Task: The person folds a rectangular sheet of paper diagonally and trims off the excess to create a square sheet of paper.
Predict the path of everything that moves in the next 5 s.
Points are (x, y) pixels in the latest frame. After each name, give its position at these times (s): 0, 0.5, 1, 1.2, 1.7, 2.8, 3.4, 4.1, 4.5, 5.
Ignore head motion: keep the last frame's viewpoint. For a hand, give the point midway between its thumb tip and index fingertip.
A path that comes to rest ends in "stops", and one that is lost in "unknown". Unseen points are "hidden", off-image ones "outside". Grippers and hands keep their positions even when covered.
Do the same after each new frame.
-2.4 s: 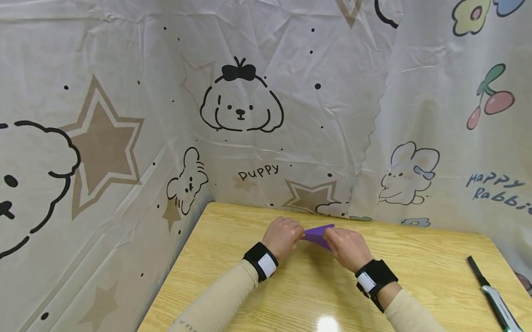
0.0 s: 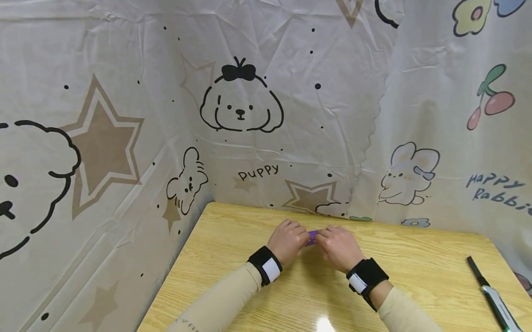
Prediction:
left hand: (300, 238) (297, 234) (295, 232) (294, 230) (292, 228) (285, 227) (281, 226) (300, 230) (302, 232) (304, 234)

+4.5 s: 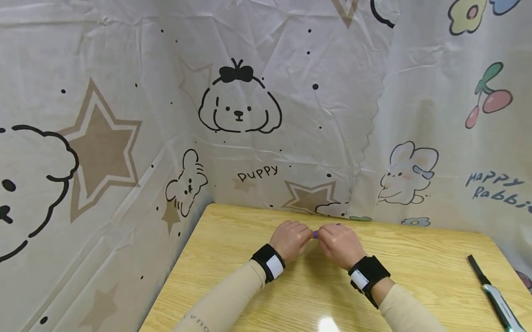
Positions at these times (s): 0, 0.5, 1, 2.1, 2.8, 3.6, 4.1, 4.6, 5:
right hand: (313, 233) (311, 237) (314, 239) (331, 241) (321, 237) (312, 235) (311, 236) (314, 237) (317, 239)

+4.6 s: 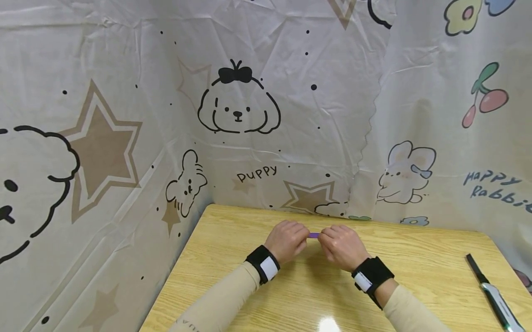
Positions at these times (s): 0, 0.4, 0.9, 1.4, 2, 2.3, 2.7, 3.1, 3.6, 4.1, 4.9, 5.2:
purple sheet of paper: (313, 235) (312, 235) (312, 234) (311, 235) (313, 232) (312, 224) (318, 221) (324, 231) (325, 256) (325, 260) (329, 261) (330, 261)
left hand: (298, 234) (292, 233) (285, 230) (279, 228) (273, 227) (289, 227) (302, 225) (303, 238) (305, 259) (305, 260) (319, 273) (319, 273)
right hand: (313, 237) (317, 238) (320, 238) (322, 239) (326, 237) (324, 230) (325, 223) (331, 220) (329, 245) (329, 254) (336, 262) (368, 255)

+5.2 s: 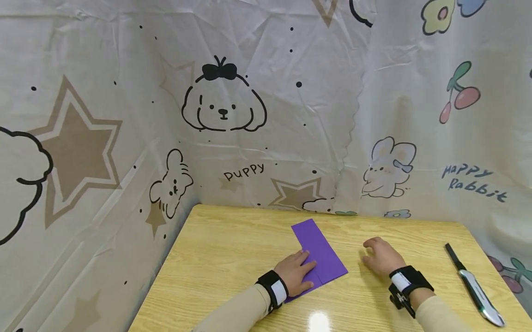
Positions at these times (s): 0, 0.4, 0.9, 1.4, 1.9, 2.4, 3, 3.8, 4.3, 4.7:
purple sheet of paper: (318, 257) (318, 257) (318, 257) (318, 257) (318, 257) (318, 257) (318, 257) (298, 247) stops
black-bladed knife with silver handle: (471, 281) (471, 281) (471, 281) (469, 278) (466, 279) (431, 258) (369, 249) (346, 266) (342, 273) (343, 271)
left hand: (308, 269) (308, 269) (308, 269) (308, 269) (308, 269) (308, 269) (306, 268) (292, 259) stops
right hand: (354, 249) (391, 246) (442, 262) (458, 281) (458, 286) (426, 262) (364, 249) (341, 262) (336, 269) (338, 268)

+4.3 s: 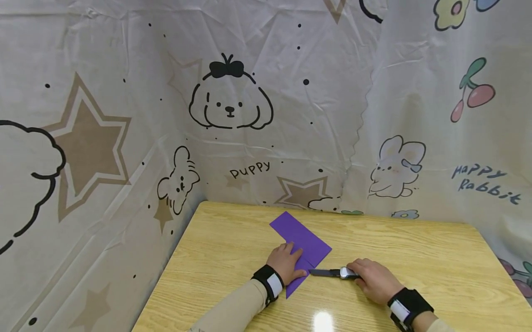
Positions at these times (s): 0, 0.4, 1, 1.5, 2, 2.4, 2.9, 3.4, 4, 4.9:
black-bladed knife with silver handle: (347, 273) (350, 270) (349, 266) (350, 265) (348, 265) (348, 266) (354, 268) (350, 262) stops
right hand: (342, 269) (343, 267) (344, 264) (346, 264) (342, 264) (342, 264) (347, 265) (344, 260) stops

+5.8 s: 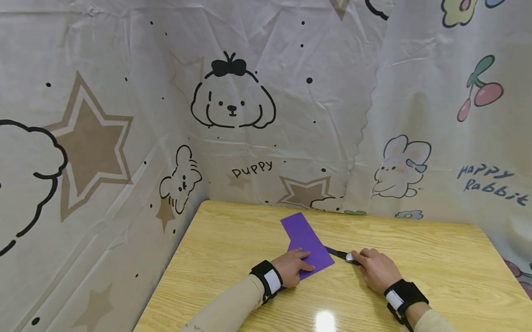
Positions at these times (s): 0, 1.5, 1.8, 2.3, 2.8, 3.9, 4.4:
purple sheet of paper: (307, 248) (311, 254) (311, 254) (311, 255) hidden (312, 260) (312, 261)
black-bladed knife with silver handle: (352, 257) (342, 256) (345, 256) (349, 257) (339, 254) (340, 252) (346, 252)
right hand: (346, 255) (336, 254) (339, 254) (343, 254) (333, 252) (335, 250) (341, 251)

